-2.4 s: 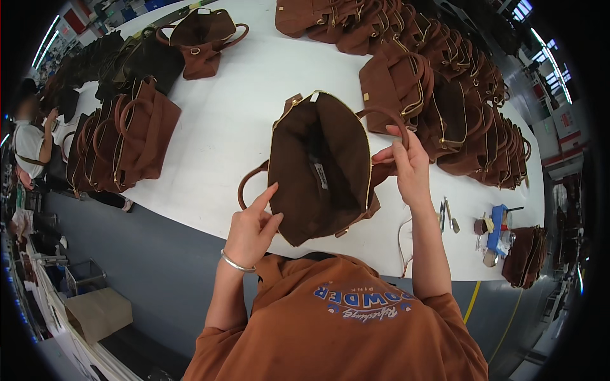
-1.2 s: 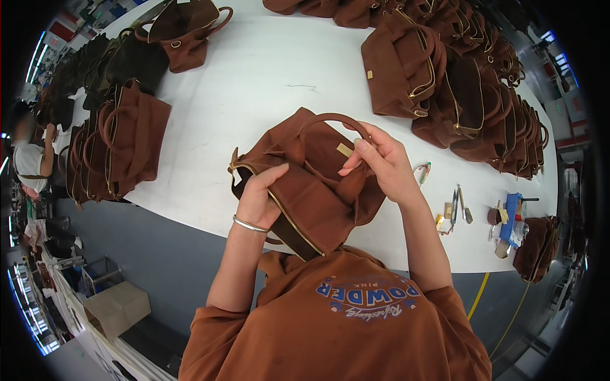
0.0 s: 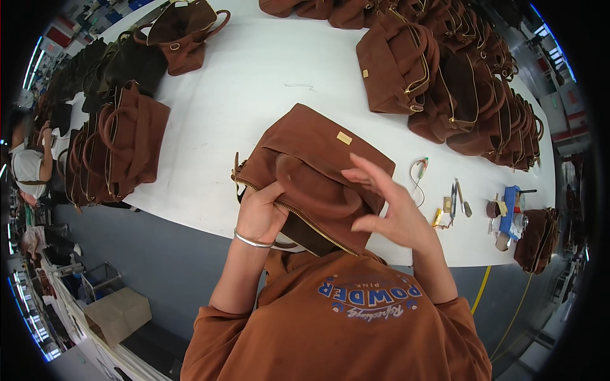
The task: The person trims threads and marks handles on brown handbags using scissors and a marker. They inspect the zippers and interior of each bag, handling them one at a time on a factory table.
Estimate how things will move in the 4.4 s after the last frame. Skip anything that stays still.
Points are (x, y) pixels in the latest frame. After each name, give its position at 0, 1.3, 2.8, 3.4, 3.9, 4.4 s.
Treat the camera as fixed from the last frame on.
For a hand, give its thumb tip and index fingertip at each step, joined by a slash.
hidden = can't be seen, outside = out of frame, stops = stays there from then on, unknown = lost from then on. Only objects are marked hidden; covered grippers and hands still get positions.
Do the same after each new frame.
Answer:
brown handbag with gold zipper: (313, 179) (319, 167) (308, 164) (308, 172) (316, 170) (322, 176)
left hand: (286, 177)/(285, 152) (243, 163)/(248, 142) (254, 115)/(259, 133) (251, 121)/(258, 136) (252, 135)/(258, 149) (248, 159)/(257, 171)
right hand: (349, 227)/(356, 156) (380, 127)/(369, 127) (308, 142)/(311, 129) (272, 138)/(282, 134) (392, 232)/(395, 233) (361, 249)/(356, 250)

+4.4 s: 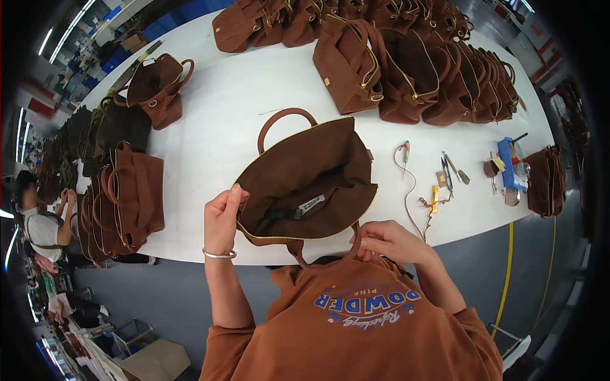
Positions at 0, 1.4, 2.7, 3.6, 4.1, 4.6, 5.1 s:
brown handbag with gold zipper: (305, 186) (322, 167) (369, 196) (351, 211) (359, 204) (362, 202) (371, 182)
left hand: (237, 187)/(249, 196) (356, 195)/(352, 182) (345, 214)/(342, 206) (334, 247)/(324, 246) (306, 278)/(318, 269) (332, 232)/(349, 271) (342, 216)/(363, 246)
right hand: (361, 242)/(357, 245) (353, 150)/(346, 130) (374, 198)/(374, 178) (365, 239)/(364, 227) (373, 227)/(369, 223) (375, 235)/(373, 232) (386, 223)/(385, 217)

